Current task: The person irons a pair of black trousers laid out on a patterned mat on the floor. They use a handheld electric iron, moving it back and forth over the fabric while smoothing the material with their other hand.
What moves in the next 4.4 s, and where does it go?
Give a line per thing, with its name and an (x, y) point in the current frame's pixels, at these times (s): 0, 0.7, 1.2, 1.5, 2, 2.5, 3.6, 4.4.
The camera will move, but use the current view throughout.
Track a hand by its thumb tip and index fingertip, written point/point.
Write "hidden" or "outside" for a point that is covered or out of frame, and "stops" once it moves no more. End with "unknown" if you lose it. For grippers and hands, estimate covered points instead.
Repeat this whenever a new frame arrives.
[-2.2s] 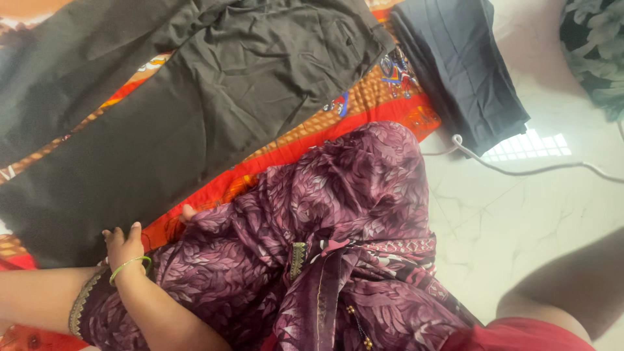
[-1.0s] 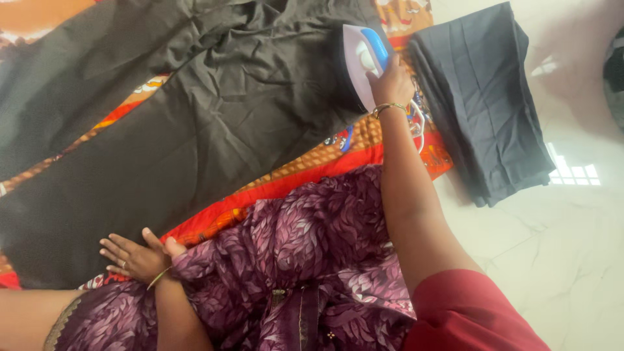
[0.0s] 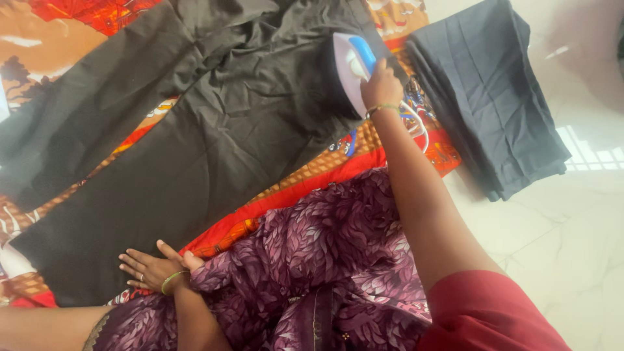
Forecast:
white and blue electric iron: (357, 70) (352, 52) (347, 87) (339, 60) (340, 73) (347, 85) (365, 92) (363, 48)
right hand: (362, 80)/(380, 68) (356, 61)/(378, 53) (348, 93)/(369, 87) (340, 64)/(360, 61) (345, 79)/(362, 72) (348, 93)/(367, 63) (367, 93)/(387, 64) (367, 41)/(380, 17)

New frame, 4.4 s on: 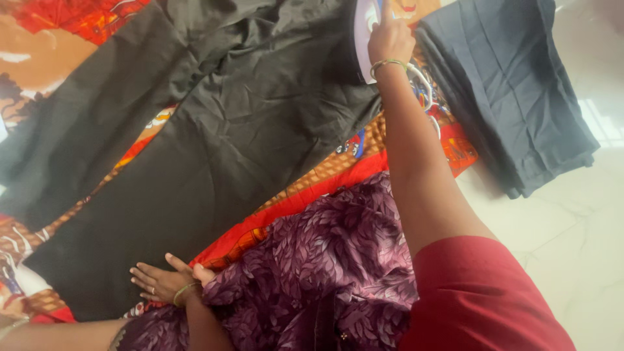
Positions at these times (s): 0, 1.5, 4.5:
white and blue electric iron: (371, 34) (423, 89) (307, 133)
right hand: (376, 26)/outside (427, 90)/(451, 59) (316, 132)/(305, 106)

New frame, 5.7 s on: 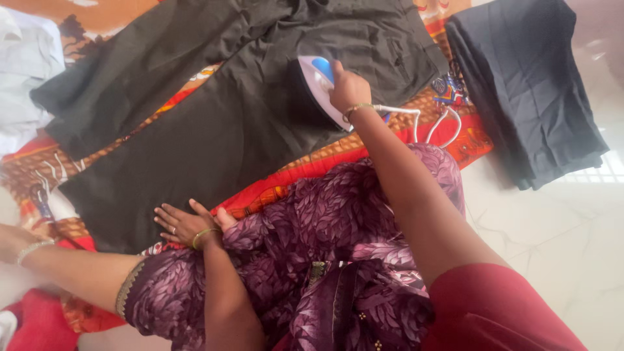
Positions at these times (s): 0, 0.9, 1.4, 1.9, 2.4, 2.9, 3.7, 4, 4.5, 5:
white and blue electric iron: (325, 89) (295, 77) (291, 103) (280, 106) (266, 76) (277, 117) (261, 77) (266, 90) (281, 151) (243, 113)
right hand: (331, 91)/(335, 66) (301, 76)/(307, 54) (296, 103)/(302, 83) (286, 105)/(289, 87) (273, 75)/(275, 55) (282, 119)/(286, 99) (265, 73)/(268, 53) (265, 87)/(272, 68) (286, 151)/(285, 125) (250, 113)/(250, 90)

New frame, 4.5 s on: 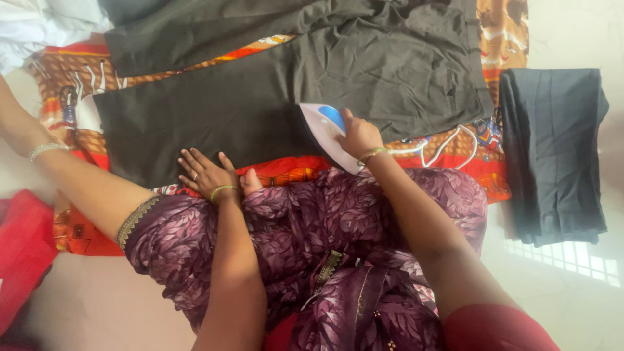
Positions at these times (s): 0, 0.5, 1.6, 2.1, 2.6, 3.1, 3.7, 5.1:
white and blue electric iron: (331, 134) (305, 86) (292, 138) (259, 79) (250, 130) (248, 130) (226, 86) (172, 135)
left hand: (220, 154)/(189, 148) (222, 153)/(191, 149) (220, 154)/(188, 150) (223, 156)/(190, 151) (211, 158)/(187, 150) (146, 177)/(154, 167) (133, 151)/(140, 144) (68, 193)/(76, 180)
right hand: (335, 136)/(343, 111) (311, 89)/(320, 68) (299, 138)/(301, 116) (269, 75)/(267, 54) (259, 133)/(258, 112) (255, 130)/(256, 111) (233, 88)/(233, 65) (182, 138)/(176, 112)

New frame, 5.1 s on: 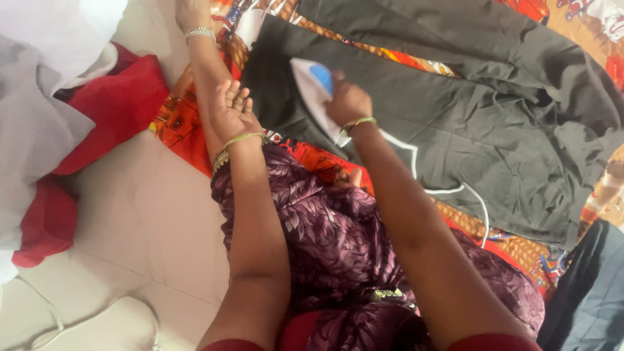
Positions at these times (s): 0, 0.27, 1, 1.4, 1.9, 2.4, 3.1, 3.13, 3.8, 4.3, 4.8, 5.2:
white and blue electric iron: (319, 96) (300, 119) (309, 59) (279, 103) (288, 66) (290, 56) (309, 133) (311, 134) (326, 64) (409, 100) (405, 111) (331, 106)
right hand: (325, 103)/(337, 80) (308, 126)/(314, 105) (316, 60)/(325, 35) (290, 109)/(292, 87) (298, 64)/(303, 41) (297, 57)/(304, 29) (311, 132)/(316, 116) (313, 132)/(317, 115) (331, 68)/(344, 35) (409, 101)/(434, 88) (402, 113)/(430, 101) (337, 112)/(351, 100)

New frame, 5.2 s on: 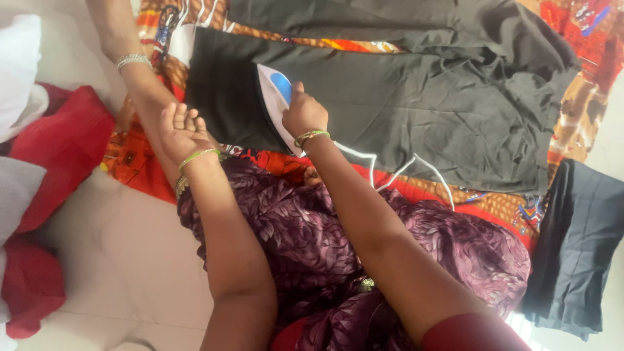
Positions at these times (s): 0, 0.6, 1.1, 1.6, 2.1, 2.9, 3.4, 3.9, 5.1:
white and blue electric iron: (281, 103) (405, 112) (302, 92) (224, 108) (300, 128) (321, 112) (323, 81) (365, 119) (447, 125)
right hand: (288, 109)/(299, 93) (402, 106)/(424, 102) (309, 93)/(320, 75) (235, 108)/(229, 90) (313, 132)/(303, 115) (321, 116)/(335, 98) (322, 83)/(339, 61) (360, 120)/(385, 112) (443, 120)/(467, 122)

